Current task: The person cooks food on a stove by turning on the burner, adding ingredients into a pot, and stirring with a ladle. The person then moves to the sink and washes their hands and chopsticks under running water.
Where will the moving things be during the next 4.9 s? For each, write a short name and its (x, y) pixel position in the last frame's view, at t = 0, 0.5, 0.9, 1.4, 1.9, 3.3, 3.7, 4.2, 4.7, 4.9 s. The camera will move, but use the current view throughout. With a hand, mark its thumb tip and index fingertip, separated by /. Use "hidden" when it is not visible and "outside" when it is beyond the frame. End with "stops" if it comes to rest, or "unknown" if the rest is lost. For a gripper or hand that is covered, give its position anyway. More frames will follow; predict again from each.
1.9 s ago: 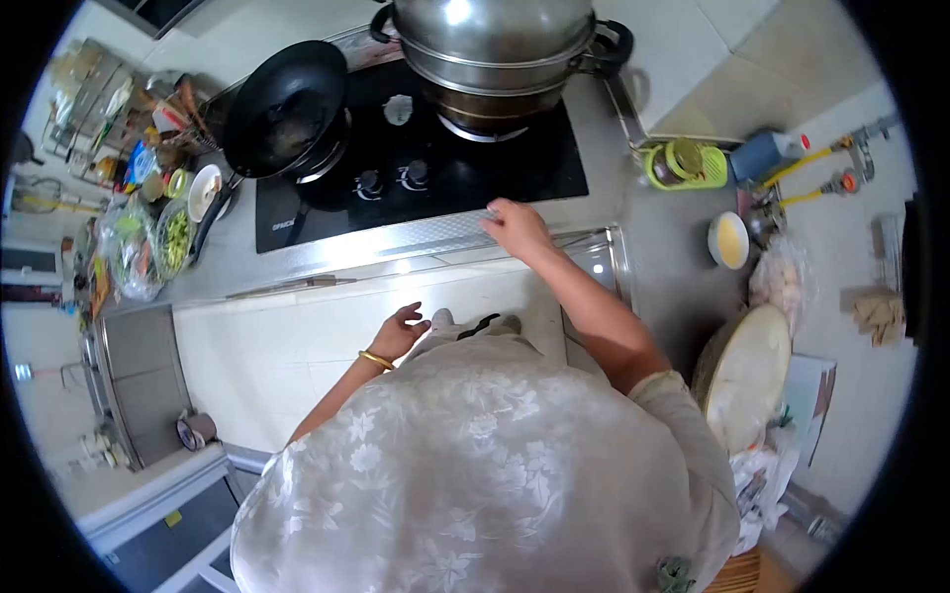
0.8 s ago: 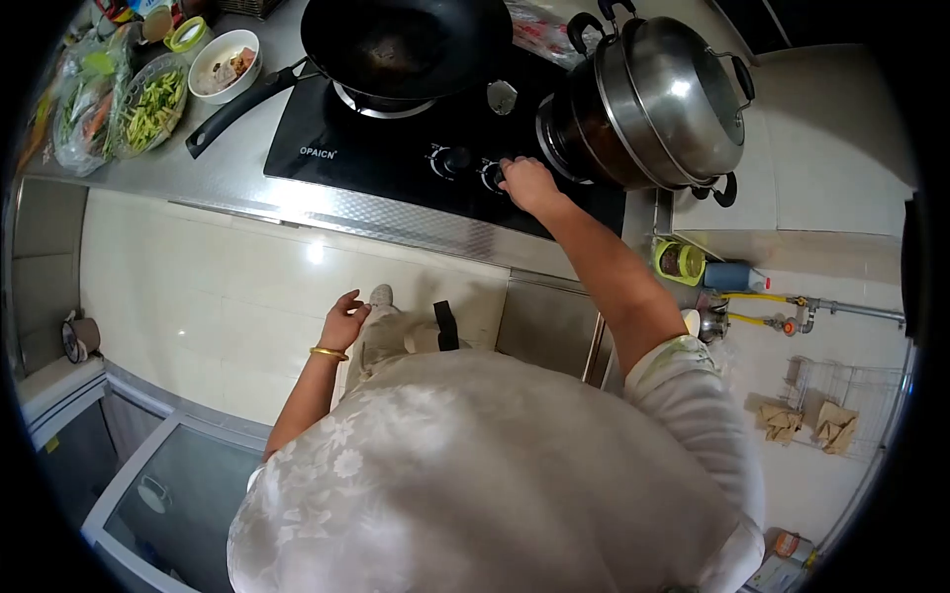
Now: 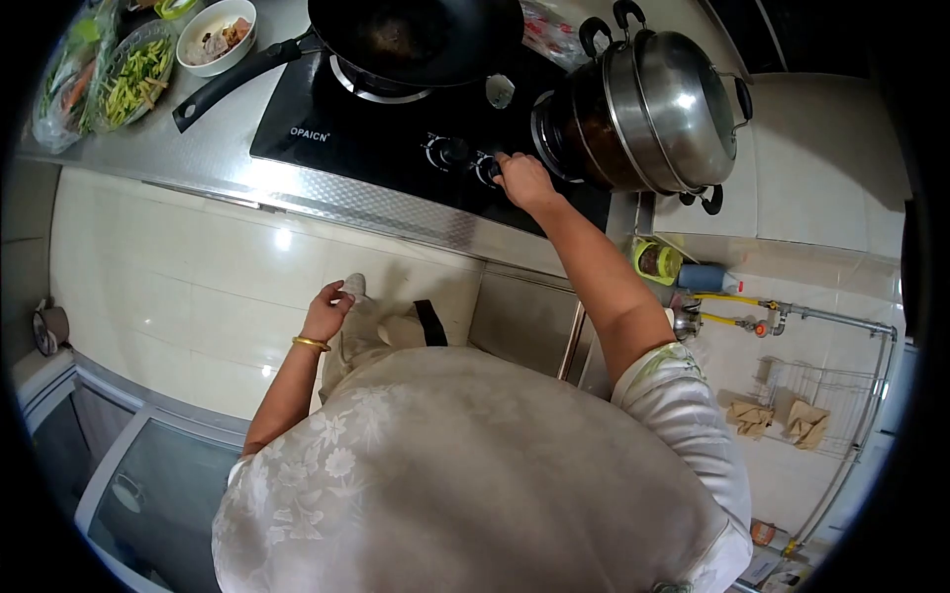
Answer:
steel steamer tier with domed lid: (671, 111) (671, 111) (671, 111) (671, 111) (671, 111) (671, 111) (671, 111) (673, 114) (706, 123) (737, 162)
left hand: (351, 298)/(342, 282) (354, 296)/(349, 281) (347, 297)/(336, 282) (333, 310)/(323, 294) (340, 318)/(329, 301) (370, 305)/(359, 287) (557, 166)/(547, 148) outside outside/(672, 17) (741, 9)/(721, 34)
right hand: (498, 179)/(505, 166) (495, 180)/(501, 166) (501, 182)/(504, 163) (501, 183)/(507, 167) (499, 178)/(504, 161) (514, 205)/(524, 180) (677, 237)/(669, 234) (725, 203)/(709, 202) (751, 207)/(740, 205) (766, 254)/(753, 250)

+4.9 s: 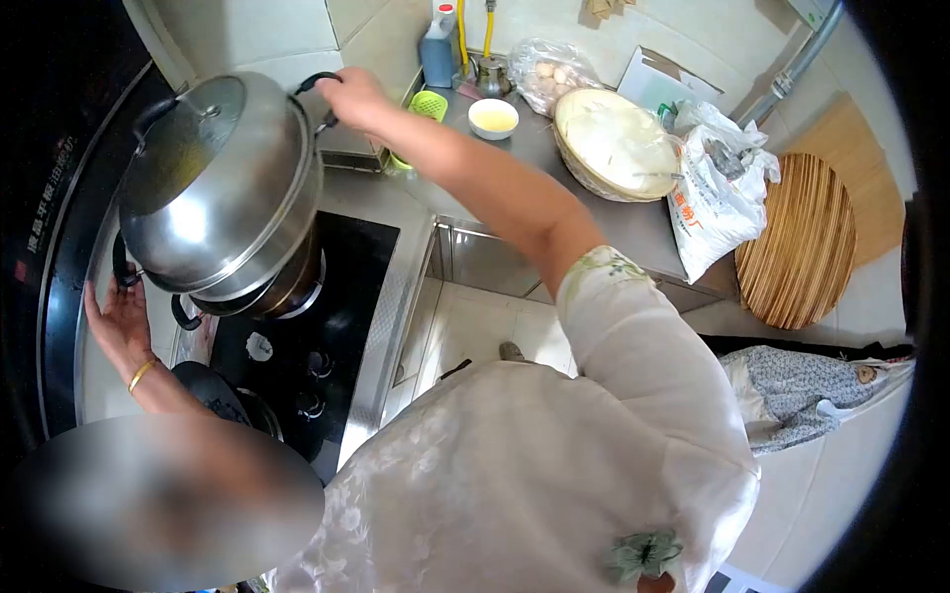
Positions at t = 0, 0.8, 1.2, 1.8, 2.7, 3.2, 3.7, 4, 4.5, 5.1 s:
steel steamer tier with domed lid: (218, 185) (422, 369) (399, 583) outside (198, 435) (201, 438) (202, 445) stops
black wok with long handle: (211, 397) (211, 397) (211, 397) (211, 397) (211, 397) (211, 397) (245, 455) stops
left hand: (90, 283)/(119, 266) (347, 526)/(357, 500) outside outside (136, 492)/(150, 476) (173, 493)/(181, 482) (268, 565)/(285, 563) (269, 570)/(285, 569) (268, 585)/(279, 571) (157, 502)/(152, 501)
right hand: (318, 84)/(327, 91) (486, 204)/(469, 204) (402, 521)/(377, 502) outside/(352, 589) (228, 413)/(225, 377) (236, 409)/(239, 372) (234, 419)/(237, 387) (236, 422)/(237, 390) (257, 431)/(261, 402) (405, 486)/(400, 469)

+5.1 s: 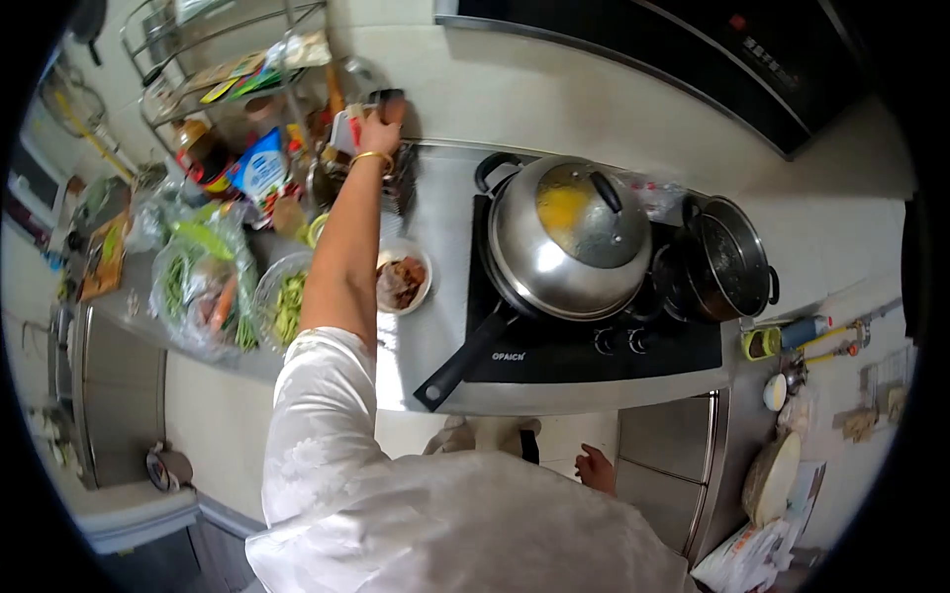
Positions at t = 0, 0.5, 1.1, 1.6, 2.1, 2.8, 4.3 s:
steel ladle with black handle: (361, 92) (364, 71) (802, 398) (800, 459) (789, 472) (787, 453) (808, 441)
small white bowl of yellow cornmeal: (775, 391) (775, 391) (775, 391) (775, 391) (774, 391) (753, 396) (746, 397)
left hand: (395, 124)/(384, 113) (389, 104)/(384, 96) (808, 395)/(804, 388) (811, 458)/(806, 456) (774, 398)/(770, 392) (756, 393)/(754, 383) (814, 322)/(813, 328)
right hand: (578, 459)/(583, 446) (582, 475)/(586, 466) (702, 476)/(737, 438) (764, 496)/(769, 492) (767, 494)/(765, 496) (769, 484)/(768, 485) (787, 488)/(800, 467)

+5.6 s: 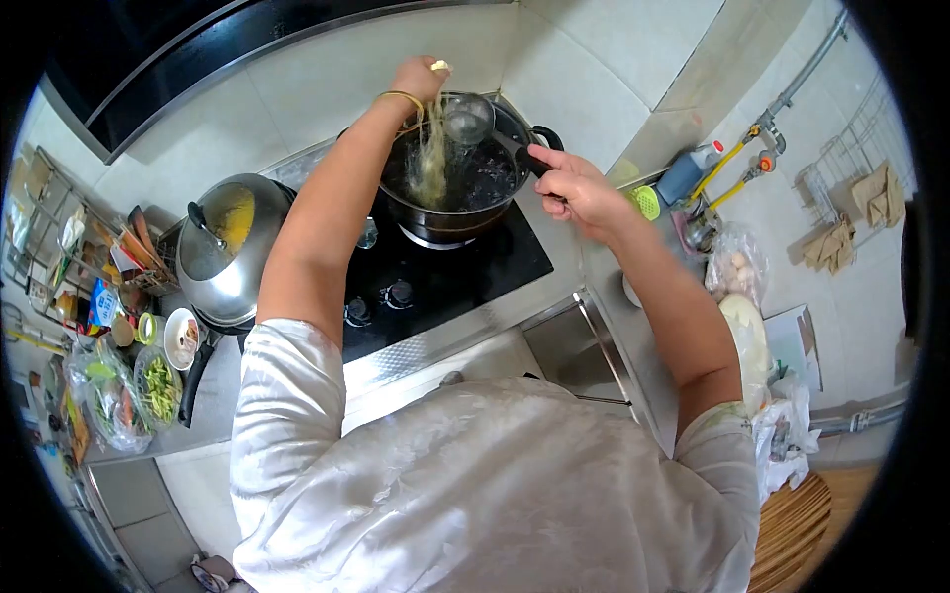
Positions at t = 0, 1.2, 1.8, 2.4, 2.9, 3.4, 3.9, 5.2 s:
steel ladle with black handle: (505, 142) (504, 151) (495, 151) (522, 188) (514, 194) (514, 194) (514, 194) (516, 156)
left hand: (447, 70)/(436, 73) (453, 53)/(441, 34) (460, 43)/outside (624, 251)/(622, 254) (662, 274)/(661, 266) (658, 297)/(660, 288) (656, 299)/(644, 300) (446, 53)/(428, 64)
right hand: (542, 187)/(532, 152) (547, 193)/(532, 159) (556, 186)/(538, 160) (592, 238)/(586, 236) (671, 301)/(670, 302) (665, 295)/(655, 291) (664, 296)/(653, 293) (560, 179)/(553, 173)

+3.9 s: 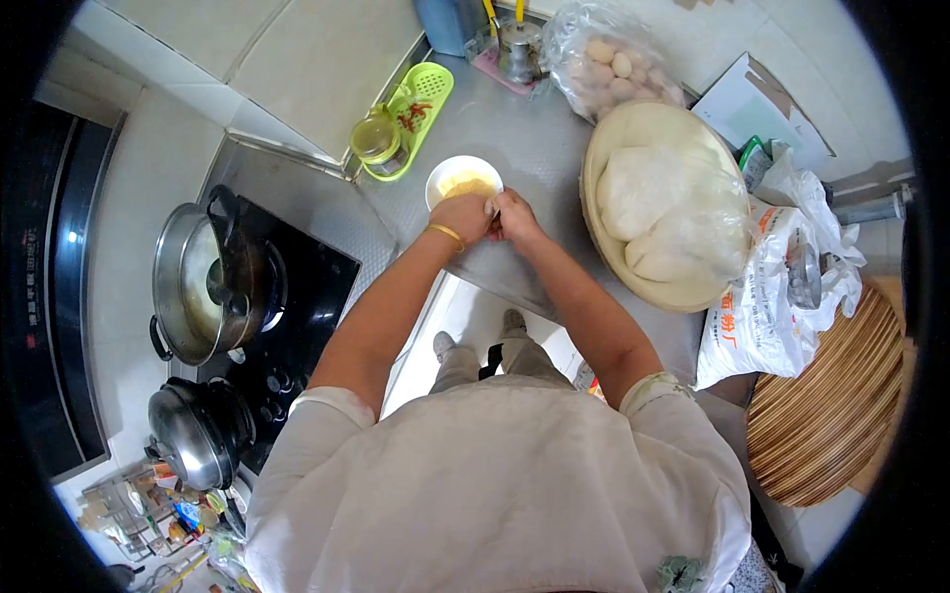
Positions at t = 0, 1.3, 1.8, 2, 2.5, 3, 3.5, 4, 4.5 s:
steel ladle with black handle: (229, 292) (196, 272) (176, 299) (150, 280) (205, 319) (150, 308) (202, 327) (150, 340) (213, 335)
small white bowl of yellow cornmeal: (463, 188) (435, 227) stops
left hand: (491, 206)/(482, 214) (109, 267)/(118, 271) (111, 263)/(114, 257) (111, 270)/(111, 259) (112, 275)/(112, 262) (108, 276)/(91, 260) (115, 285)/(99, 278) (100, 303)/(84, 299) (107, 365)/(102, 330)
right hand: (499, 195)/(486, 199) (203, 290)/(205, 278) (166, 312)/(171, 300) (164, 316)/(169, 302) (184, 318)/(194, 315) (159, 339)/(155, 321) (185, 324)/(193, 316) (187, 377)/(181, 366) (262, 371)/(245, 345)

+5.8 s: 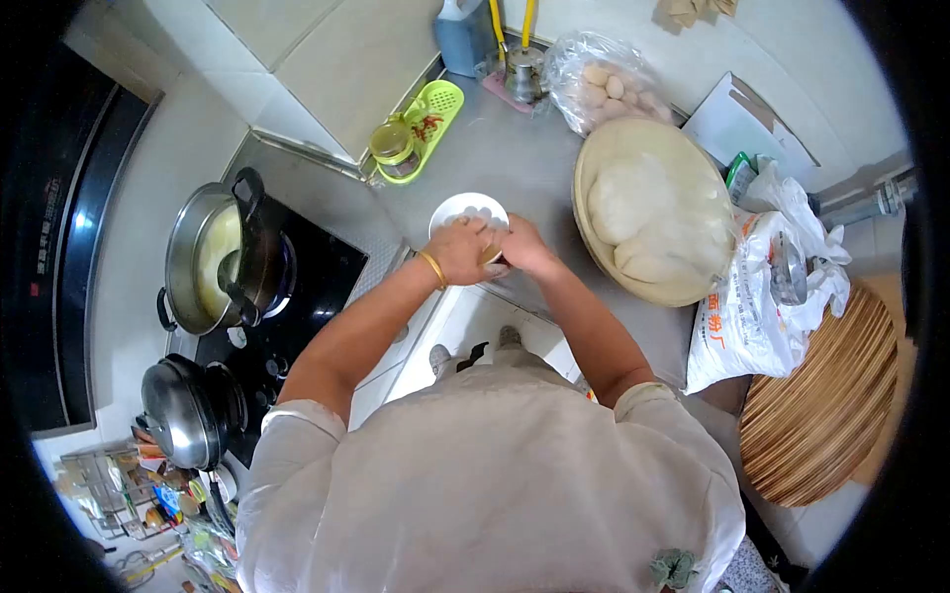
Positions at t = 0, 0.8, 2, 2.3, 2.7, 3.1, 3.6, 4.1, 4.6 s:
steel ladle with black handle: (237, 289) (237, 289) (192, 283) (207, 269) (152, 269) (175, 278) (164, 316) (160, 330) (188, 328)
small white bowl of yellow cornmeal: (469, 227) (476, 264) hidden hidden (447, 216) stops
left hand: (497, 270)/(494, 235) (497, 266)/(491, 267) (121, 235)/(130, 246) (119, 236)/(123, 236) (125, 242)/(124, 231) (128, 243)/(123, 235) (133, 253)/(108, 244) (135, 248)/(101, 244) (220, 222)/(233, 200)
right hand: (496, 229)/(491, 226) (498, 266)/(490, 266) (218, 278)/(222, 275) (215, 251)/(222, 250) (180, 252)/(183, 241) (202, 266)/(201, 256) (189, 264)/(195, 259) (226, 305)/(219, 300) (343, 269)/(356, 242)

